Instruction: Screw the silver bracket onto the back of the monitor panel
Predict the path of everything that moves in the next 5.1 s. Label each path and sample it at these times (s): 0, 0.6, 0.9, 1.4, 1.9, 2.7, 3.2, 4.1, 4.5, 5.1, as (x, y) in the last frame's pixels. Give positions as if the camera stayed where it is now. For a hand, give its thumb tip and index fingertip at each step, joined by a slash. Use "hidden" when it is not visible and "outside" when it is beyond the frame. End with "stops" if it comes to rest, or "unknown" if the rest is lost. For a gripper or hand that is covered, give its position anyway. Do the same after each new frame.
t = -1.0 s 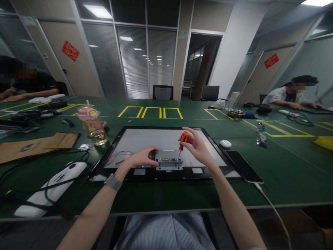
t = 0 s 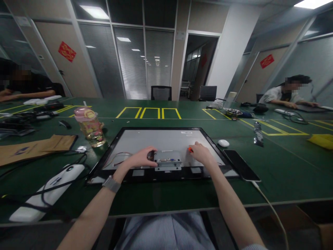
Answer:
silver metal bracket: (168, 160) (168, 159) (167, 156) (167, 152) (167, 152) (167, 159) stops
left hand: (157, 165)/(158, 152) (157, 165)/(159, 151) (156, 162)/(158, 147) (157, 155)/(158, 145) (159, 155)/(159, 144) (154, 165)/(158, 150) (155, 165)/(158, 150) (157, 165)/(161, 152) (175, 164)/(178, 167) (173, 162)/(176, 162)
right hand: (193, 151)/(189, 148) (179, 165)/(173, 149) (180, 161)/(174, 146) (177, 155)/(172, 146) (178, 155)/(173, 144) (180, 164)/(174, 150) (180, 164)/(175, 151) (181, 165)/(175, 154) (181, 157)/(176, 149) (182, 151)/(178, 147)

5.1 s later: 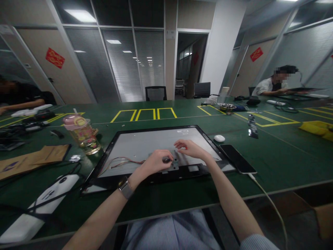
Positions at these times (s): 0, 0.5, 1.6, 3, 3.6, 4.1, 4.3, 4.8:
orange and black screwdriver: (189, 149) (189, 149) (189, 149) (195, 151) (183, 134) (147, 144) (141, 148) (141, 152)
left hand: (171, 162)/(173, 162) (171, 161)/(173, 162) (171, 162)/(174, 163) (172, 165)/(172, 167) (165, 145)/(168, 138) (151, 137)/(149, 128) (151, 141)/(146, 132) (155, 144)/(151, 136)
right hand: (179, 151)/(174, 147) (179, 151)/(175, 148) (180, 148)/(176, 146) (191, 149)/(195, 149) (184, 136)/(180, 135) (169, 146)/(167, 147) stops

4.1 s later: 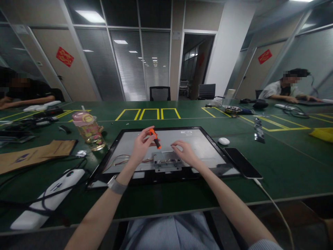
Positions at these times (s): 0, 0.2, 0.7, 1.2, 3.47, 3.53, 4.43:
orange and black screwdriver: (157, 142) (152, 146) (156, 149) (158, 150) (156, 148) stops
left hand: (155, 136)/(154, 128) (155, 140)/(150, 131) (159, 143)/(155, 135) (162, 146)/(161, 136) (154, 140)/(158, 134) (155, 140)/(159, 134) (151, 139)/(156, 135)

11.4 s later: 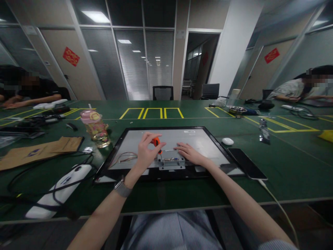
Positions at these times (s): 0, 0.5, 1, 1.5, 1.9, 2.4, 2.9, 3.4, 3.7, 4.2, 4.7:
left hand: (162, 143)/(162, 136) (159, 139)/(156, 131) (160, 141)/(157, 134) (161, 142)/(160, 135) (161, 141)/(160, 135) (163, 145)/(167, 139) (159, 140)/(164, 139) (156, 138)/(161, 133) (158, 138)/(159, 135) (159, 140)/(163, 135) (160, 143)/(163, 133)

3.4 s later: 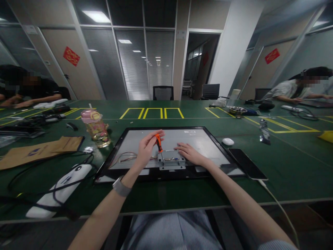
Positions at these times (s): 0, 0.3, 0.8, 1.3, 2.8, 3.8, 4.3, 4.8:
orange and black screwdriver: (160, 147) (158, 148) (160, 148) (161, 148) (166, 147) (167, 147) (181, 152) (177, 150)
left hand: (157, 138)/(161, 133) (159, 138)/(160, 135) (159, 140)/(163, 135) (160, 143)/(164, 133) (163, 141)/(160, 137) (165, 143)/(162, 137) (182, 153)/(189, 144) (175, 141)/(181, 139)

